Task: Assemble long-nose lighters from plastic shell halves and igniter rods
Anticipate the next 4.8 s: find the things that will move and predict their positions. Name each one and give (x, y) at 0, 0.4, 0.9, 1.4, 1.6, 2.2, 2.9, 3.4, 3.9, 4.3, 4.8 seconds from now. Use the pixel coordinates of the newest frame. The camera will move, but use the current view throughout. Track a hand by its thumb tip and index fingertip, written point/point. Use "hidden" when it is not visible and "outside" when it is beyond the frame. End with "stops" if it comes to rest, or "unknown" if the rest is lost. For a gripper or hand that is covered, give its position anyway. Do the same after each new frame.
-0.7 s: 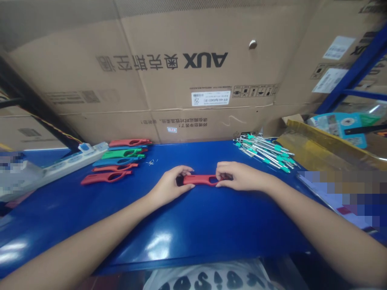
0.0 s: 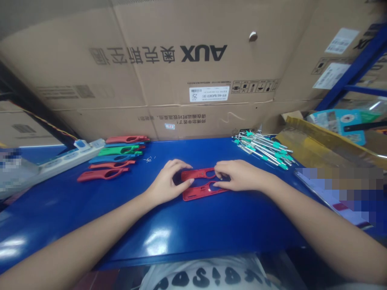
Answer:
red plastic shell half: (197, 173) (199, 174) (182, 166) stops
red plastic shell half: (202, 191) (203, 187) (200, 186) (199, 186) (199, 186) (179, 184) stops
metal igniter rod with wires: hidden hidden hidden (255, 146) (252, 139) (220, 153) (211, 171) (210, 175) stops
left hand: (192, 180)/(193, 170) (189, 186)/(193, 182) (181, 182)/(188, 179) (191, 186)/(195, 175) (193, 192)/(196, 179) (178, 185)/(177, 178) (191, 178)/(196, 183) (188, 175)/(190, 173) (184, 180)/(187, 177) (183, 178)/(184, 174) (184, 173)/(186, 170)
right hand: (216, 185)/(221, 181) (217, 169)/(217, 169) (255, 154)/(253, 152) (252, 147)/(253, 148) (251, 140)/(250, 142) (221, 154)/(218, 156) (212, 175)/(208, 171) (211, 177)/(211, 177) (208, 180)/(204, 179) (208, 179)/(204, 177) (210, 178)/(205, 175)

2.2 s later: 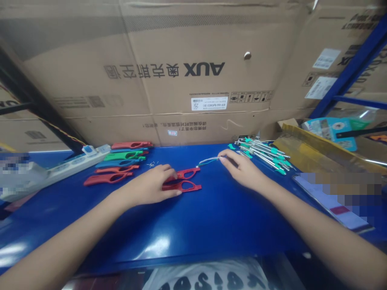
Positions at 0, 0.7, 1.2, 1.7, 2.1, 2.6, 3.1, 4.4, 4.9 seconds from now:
metal igniter rod with wires: (220, 158) (212, 175) (211, 178) (208, 182) (207, 179) (209, 179) (210, 180) (210, 178) (200, 181)
left hand: (180, 189)/(180, 182) (193, 181)/(198, 187) (190, 179)/(192, 177) (186, 183)/(189, 181) (185, 181)/(186, 178) (186, 177)/(188, 174) (186, 175)/(187, 173) (188, 177)/(189, 174) (179, 180)/(179, 178)
right hand: (221, 158)/(218, 160) (213, 179)/(209, 175) (212, 180)/(212, 180) (209, 184)/(206, 183) (209, 182)/(205, 181) (211, 182)/(206, 180) (211, 184)/(208, 181) (213, 180)/(209, 179) (205, 183)/(196, 180)

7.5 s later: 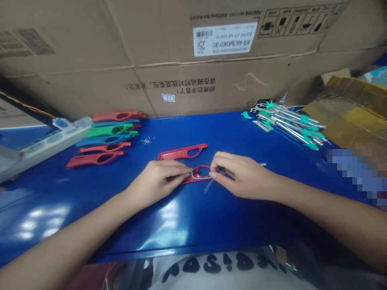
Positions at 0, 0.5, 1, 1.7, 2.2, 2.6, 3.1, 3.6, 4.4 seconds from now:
red plastic shell half: (190, 178) (191, 177) (195, 176) (199, 172) (192, 173) (198, 171) (200, 172) (201, 172) (195, 173)
metal igniter rod with wires: (218, 172) (220, 174) (219, 174) (217, 172) (209, 176) (214, 173) stops
left hand: (188, 176)/(196, 174) (189, 177)/(193, 177) (191, 180)/(194, 177) (191, 184)/(200, 172) (191, 184)/(203, 178) stops
right hand: (214, 173)/(216, 176) (213, 176)/(216, 178) (214, 176)/(215, 177) (215, 180)/(205, 177) (214, 176)/(211, 177) (212, 173)/(212, 174) (212, 174)/(209, 175) stops

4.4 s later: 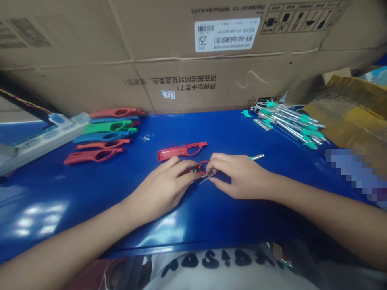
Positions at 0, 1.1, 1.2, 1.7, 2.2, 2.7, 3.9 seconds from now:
metal igniter rod with wires: (213, 172) (213, 170) (219, 167) (251, 173) stops
green plastic trigger: (247, 114) (247, 114) (247, 114) (247, 114) (249, 128) (235, 141) (213, 170)
right hand: (213, 177)/(209, 174) (213, 176)/(212, 173) (211, 180)/(211, 172) (265, 123)/(262, 115) (246, 124)/(246, 125) (238, 142)/(235, 135) (222, 170)/(223, 172)

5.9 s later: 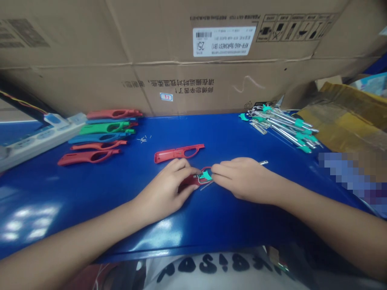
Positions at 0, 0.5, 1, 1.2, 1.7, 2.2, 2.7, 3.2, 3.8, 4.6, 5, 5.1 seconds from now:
red plastic shell half: (192, 180) (200, 177) (198, 172) (197, 172) (194, 173) (199, 177) (199, 174) (190, 180) (195, 172) (196, 172) (193, 174) (193, 174)
green plastic trigger: (206, 176) (208, 176) (207, 173) (207, 173) (206, 172) (207, 172) (210, 169) stops
small clear gas tank: hidden hidden hidden hidden hidden hidden hidden (205, 167) (182, 158) (183, 171) (179, 172) (179, 172)
left hand: (196, 184)/(203, 177) (197, 184)/(211, 174) (195, 185)/(208, 174) (194, 185)/(208, 174) (193, 183)/(208, 172) (190, 182)/(206, 168) (190, 178)/(205, 168) (202, 178)/(208, 167) (189, 155)/(190, 167) (191, 168)/(181, 179) (182, 165)/(172, 183) (183, 165)/(169, 182)
right hand: (222, 179)/(217, 181) (220, 179)/(216, 180) (219, 180)/(214, 179) (218, 181)/(216, 181) (219, 184)/(215, 181) (263, 123)/(260, 117) (257, 129)/(258, 129) (209, 171)/(214, 168) (217, 181)/(212, 182) (217, 180)/(215, 181) stops

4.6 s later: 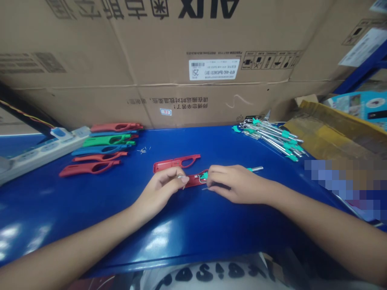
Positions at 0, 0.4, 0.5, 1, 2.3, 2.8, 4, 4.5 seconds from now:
red plastic shell half: (193, 180) (190, 182) (190, 182) (192, 190) (202, 188) stops
metal igniter rod with wires: (254, 169) (254, 170) (254, 170) (257, 175) (260, 176) stops
green plastic trigger: (204, 176) (205, 177) (205, 177) (203, 185) stops
small clear gas tank: (181, 180) (177, 181) (177, 181) (177, 183) (193, 187) (194, 188) stops
left hand: (188, 177)/(179, 188) (180, 174)/(170, 191) (181, 174)/(167, 191) (183, 168)/(188, 184) (197, 188)/(202, 183) stops

